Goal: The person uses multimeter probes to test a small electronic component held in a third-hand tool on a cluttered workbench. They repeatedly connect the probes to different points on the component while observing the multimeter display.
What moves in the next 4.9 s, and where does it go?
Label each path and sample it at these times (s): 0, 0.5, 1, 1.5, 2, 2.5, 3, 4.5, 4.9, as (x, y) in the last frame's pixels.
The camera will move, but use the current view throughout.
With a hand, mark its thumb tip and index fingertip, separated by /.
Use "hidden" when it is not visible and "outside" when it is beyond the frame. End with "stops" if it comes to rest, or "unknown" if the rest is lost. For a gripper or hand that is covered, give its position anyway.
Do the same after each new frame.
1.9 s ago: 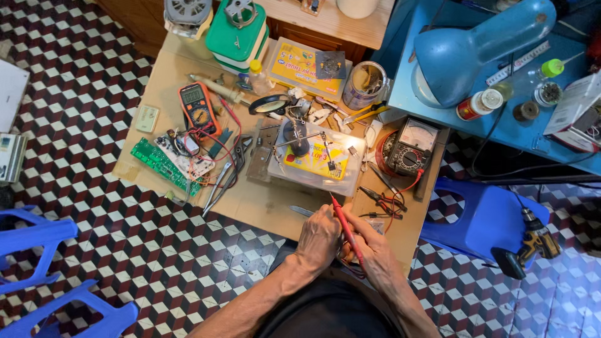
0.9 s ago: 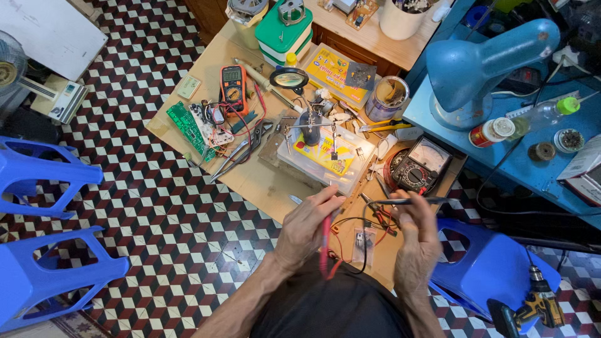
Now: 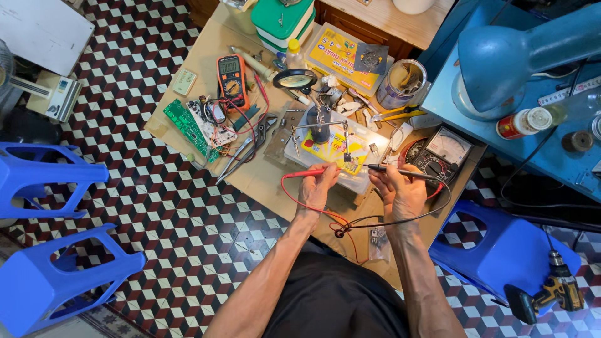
red multimeter probe: (306, 173) (309, 167) stops
black multimeter probe: (401, 172) (401, 171) (392, 164) (389, 166) (384, 168) (386, 166) (387, 165) (382, 165) (382, 165)
right hand: (395, 166)/(398, 165) (376, 168)/(380, 162) (366, 164)/(368, 163) (362, 166)/(366, 162) stops

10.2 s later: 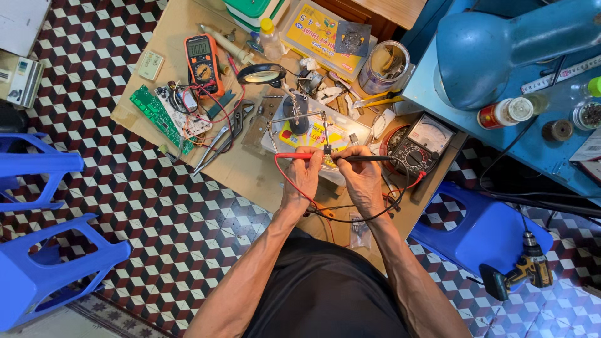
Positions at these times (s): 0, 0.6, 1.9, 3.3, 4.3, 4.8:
red multimeter probe: (296, 156) hidden (365, 226) (368, 166) stops
black multimeter probe: (366, 158) (351, 217) (334, 240) (286, 156) (294, 154) (295, 154)
left hand: (319, 153)/(318, 154) (338, 217)/(333, 202) (351, 225)/(352, 201) (314, 154)/(315, 153) stops
right hand: (339, 161)/(342, 156) (338, 217)/(333, 198) (390, 212)/(366, 221) (349, 160)/(350, 149) (344, 157)/(346, 151) (343, 157)/(343, 153)

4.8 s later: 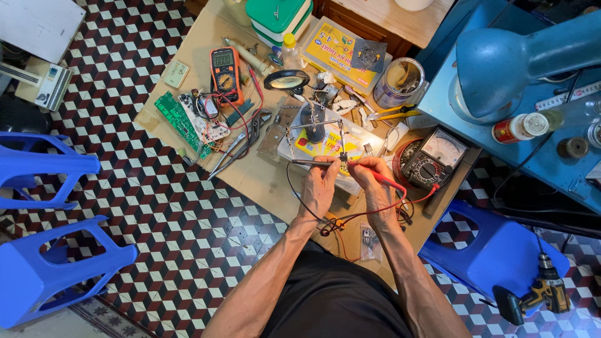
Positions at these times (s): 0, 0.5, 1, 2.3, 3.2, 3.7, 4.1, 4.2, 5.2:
red multimeter probe: (385, 179) (381, 181) (375, 181) (371, 179) (369, 180) (372, 180) stops

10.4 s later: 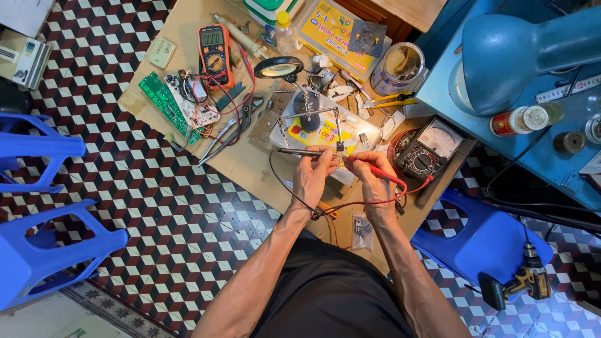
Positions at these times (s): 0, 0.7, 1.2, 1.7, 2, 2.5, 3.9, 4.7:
red multimeter probe: (382, 173) (382, 174) (380, 174) (379, 174) (379, 173) (378, 173) (388, 197) (370, 194)
black multimeter probe: (300, 152) (305, 152) (305, 152) (306, 152) (304, 151) (304, 151) (322, 200) (279, 143)
right hand: (359, 161)/(358, 157) (359, 161)/(356, 158) (357, 163)/(357, 160) (356, 162)/(354, 160) (355, 162)/(355, 159) (355, 163)/(354, 160) (377, 181)/(369, 191) (355, 169)/(357, 164)

